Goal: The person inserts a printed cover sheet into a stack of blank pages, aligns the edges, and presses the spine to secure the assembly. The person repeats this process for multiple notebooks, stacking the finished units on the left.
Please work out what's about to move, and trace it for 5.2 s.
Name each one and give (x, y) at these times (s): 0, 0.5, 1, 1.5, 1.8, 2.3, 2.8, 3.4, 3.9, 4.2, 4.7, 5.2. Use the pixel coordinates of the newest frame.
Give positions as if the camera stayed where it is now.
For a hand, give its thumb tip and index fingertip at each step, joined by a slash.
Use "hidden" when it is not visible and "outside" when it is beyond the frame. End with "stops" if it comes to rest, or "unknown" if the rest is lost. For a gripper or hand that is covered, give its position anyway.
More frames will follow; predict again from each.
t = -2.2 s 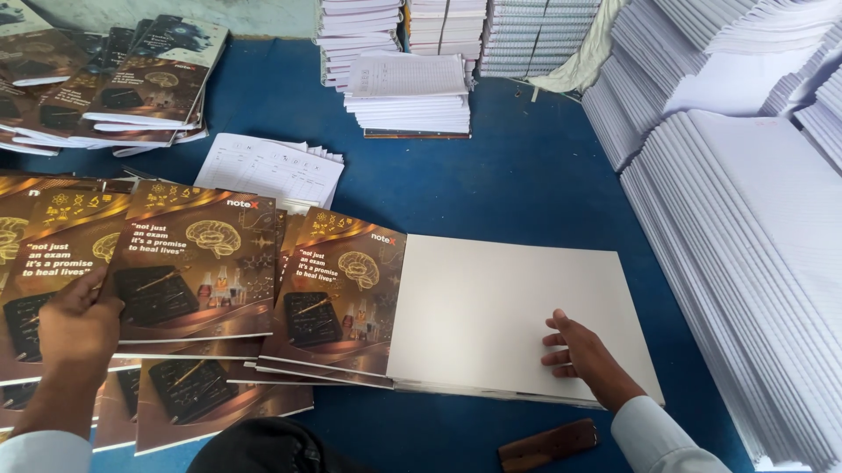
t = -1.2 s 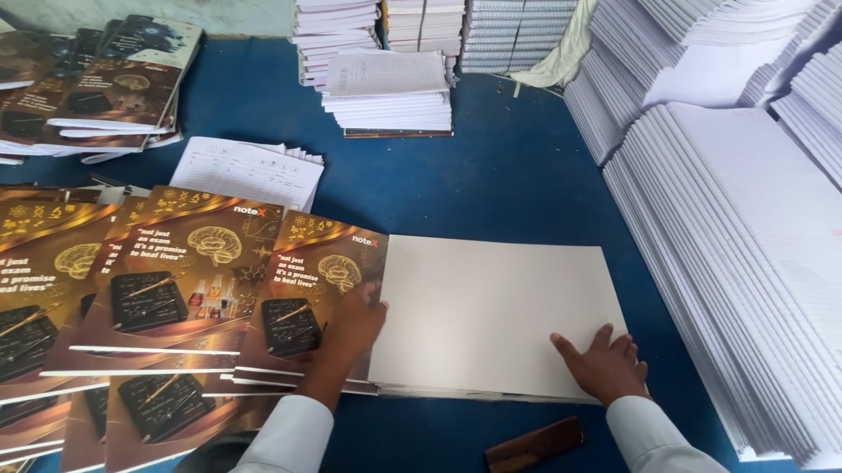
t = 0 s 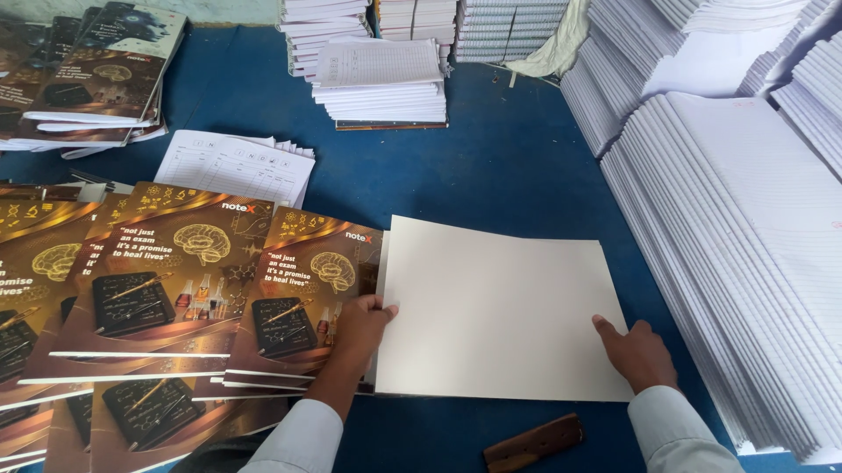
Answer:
brown printed notebook cover: (497, 313) (519, 315) (502, 306) (484, 301) (473, 303) (460, 308) (458, 308) (459, 310) (462, 305) stops
dark wooden creasing block: (533, 443) (533, 443) (533, 443) (533, 443) (533, 443) (533, 443) (533, 443) (533, 443) (533, 443) (533, 443) (523, 450) (509, 373)
left hand: (398, 307)/(394, 309) (401, 312)/(393, 298) (410, 317)/(396, 293) (402, 319)/(401, 295) (400, 316)/(402, 303) (410, 314)/(404, 306) (408, 313)/(403, 305) (401, 312)/(404, 303) (426, 329)/(419, 318) (437, 334)/(432, 316) (442, 320)/(446, 297) (452, 367)/(448, 299)
right hand: (597, 320)/(638, 329) (639, 303)/(645, 307) (554, 292)/(543, 286) (504, 311)/(510, 270) (474, 305)/(499, 258) (449, 313)/(476, 268) (444, 315)/(472, 271) (443, 316)/(471, 277) (453, 312)/(469, 281) (487, 343)/(495, 339) (525, 449)/(519, 435) (517, 383)/(494, 357)

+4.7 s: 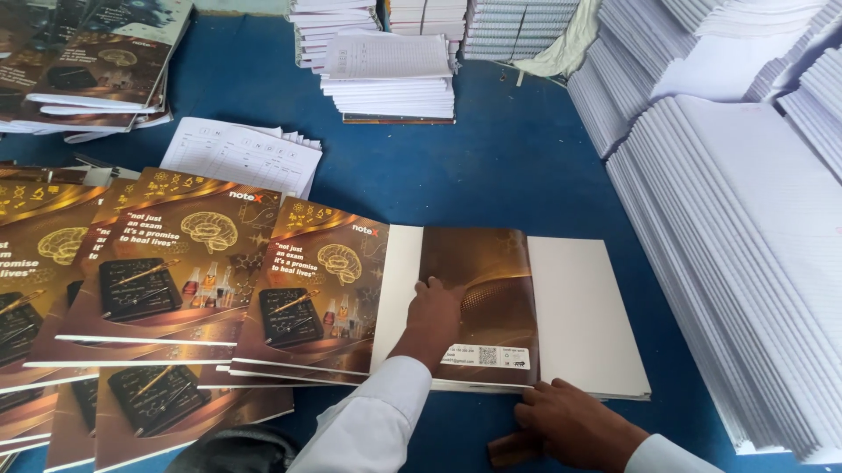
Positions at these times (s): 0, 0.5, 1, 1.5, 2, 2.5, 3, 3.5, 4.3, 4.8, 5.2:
brown printed notebook cover: (476, 305) (477, 301) (476, 297) (478, 298) (478, 297) (480, 299) (482, 302) (484, 301) (461, 274) (386, 249) (244, 247)
dark wooden creasing block: (529, 444) (517, 367) (522, 310) (522, 249) (525, 240) (550, 344) (543, 377) (558, 424) stops
left hand: (450, 314)/(455, 291) (461, 360)/(457, 293) (462, 352)/(461, 291) (458, 350)/(459, 292) (457, 339)/(460, 291) (461, 331)/(459, 296) (463, 338)/(461, 299) (463, 344)/(460, 299) (502, 301)/(479, 254) (327, 273)/(321, 229) (180, 284)/(166, 245)
right hand: (534, 441)/(528, 428) (527, 376)/(503, 351) (531, 318)/(517, 292) (526, 255)/(521, 230) (531, 245)/(525, 225) (539, 344)/(531, 344) (552, 392)/(541, 382) (534, 341)/(547, 334) (552, 302)/(528, 329) (534, 324)/(538, 341) (546, 333)/(556, 336)

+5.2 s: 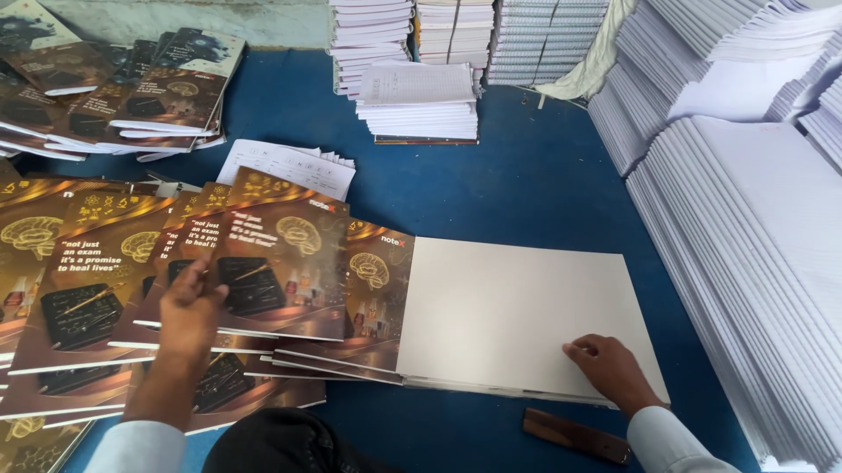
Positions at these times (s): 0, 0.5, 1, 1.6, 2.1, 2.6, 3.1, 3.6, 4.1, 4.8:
brown printed notebook cover: (280, 256) (231, 263) (214, 260) stops
brown printed notebook cover: (526, 319) (526, 319) (526, 319) (520, 319) (518, 320) (523, 319) (540, 319) (539, 314) (516, 304) (501, 305)
left hand: (223, 290)/(213, 254) (156, 295)/(140, 274) (293, 275)/(289, 262) (414, 308)/(391, 297) (418, 308)/(413, 308) (420, 311)/(418, 312) (436, 313)/(428, 321) (439, 317)/(432, 311) (441, 319)/(430, 294) (429, 317)/(431, 299)
right hand: (565, 346)/(575, 349) (586, 361)/(630, 342) (583, 360)/(627, 344) (575, 358)/(621, 344) (584, 353)/(630, 342) (633, 338)/(659, 350) (652, 322)/(678, 318) (638, 284)/(638, 286) (539, 292)/(520, 277) (485, 305)/(517, 258)

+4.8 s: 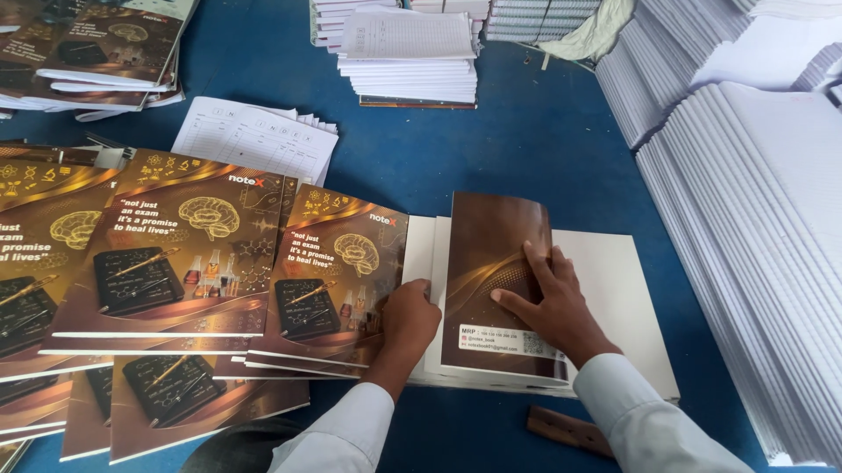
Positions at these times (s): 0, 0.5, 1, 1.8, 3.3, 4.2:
brown printed notebook cover: (501, 290) (489, 298) stops
dark wooden creasing block: (574, 432) (574, 432) (574, 432) (574, 432) (563, 430) (546, 357)
left hand: (427, 306)/(428, 285) (437, 304)/(429, 294) (432, 306)/(428, 292) (426, 299)/(427, 290) (475, 331)/(481, 286) (472, 315)/(475, 288)
right hand: (491, 296)/(526, 243) (474, 307)/(508, 256) (468, 307)/(503, 260) (466, 309)/(505, 267) (567, 443)/(569, 417) (549, 365)/(532, 336)

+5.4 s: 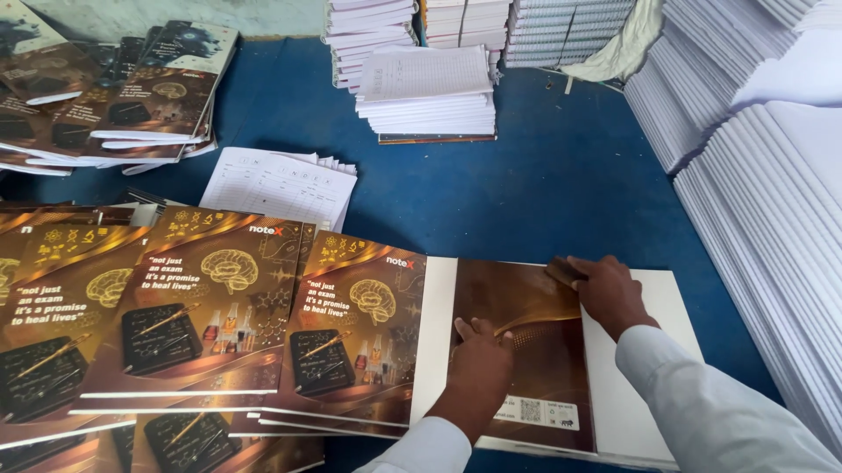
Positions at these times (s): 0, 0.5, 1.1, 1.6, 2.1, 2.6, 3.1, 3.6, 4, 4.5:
brown printed notebook cover: (520, 351) (533, 370) (539, 372) (544, 377) (545, 376) (493, 326) (347, 308) (214, 322) (266, 341) (329, 359)
dark wooden creasing block: (574, 277) (576, 385) (586, 455) outside stops
left hand: (491, 364)/(504, 331) (503, 352)/(502, 331) (499, 363)/(504, 331) (497, 364)/(507, 332) (603, 432)/(538, 339) (501, 330)/(471, 287) (276, 328)/(280, 299) (120, 351)/(115, 323) (232, 329)/(222, 300) (448, 354)/(433, 319)
right hand: (577, 281)/(570, 258) (579, 390)/(567, 366) (588, 467)/(590, 454) (566, 409)/(585, 393) (596, 346)/(574, 365) (599, 340)/(561, 364) (578, 359)/(578, 375) (622, 388)/(669, 367) (594, 396)/(648, 366) (590, 404)/(646, 369)

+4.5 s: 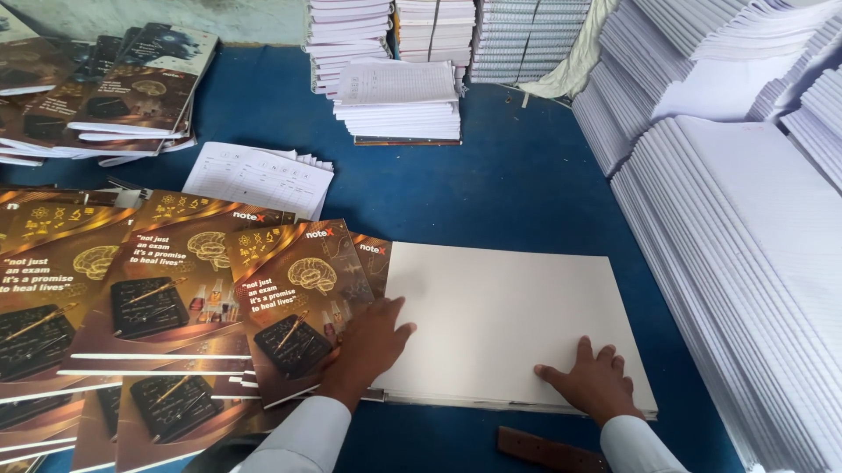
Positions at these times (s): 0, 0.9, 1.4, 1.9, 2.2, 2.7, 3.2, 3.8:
brown printed notebook cover: (509, 326) (500, 325) (502, 324) (507, 324) (513, 326) (504, 323) (487, 318) (481, 323)
left hand: (411, 327)/(398, 297) (368, 361)/(361, 335) (395, 321)/(383, 316) (402, 326)/(393, 309) (403, 328)/(397, 305) (409, 329)/(405, 305) (409, 332)/(405, 315) (405, 326)/(409, 317)
right hand: (534, 371)/(583, 342) (538, 370)/(592, 335) (542, 372)/(592, 335) (602, 346)/(651, 354) (622, 341)/(654, 349) (586, 301)/(593, 306) (514, 314)/(497, 294) (465, 336)/(497, 279)

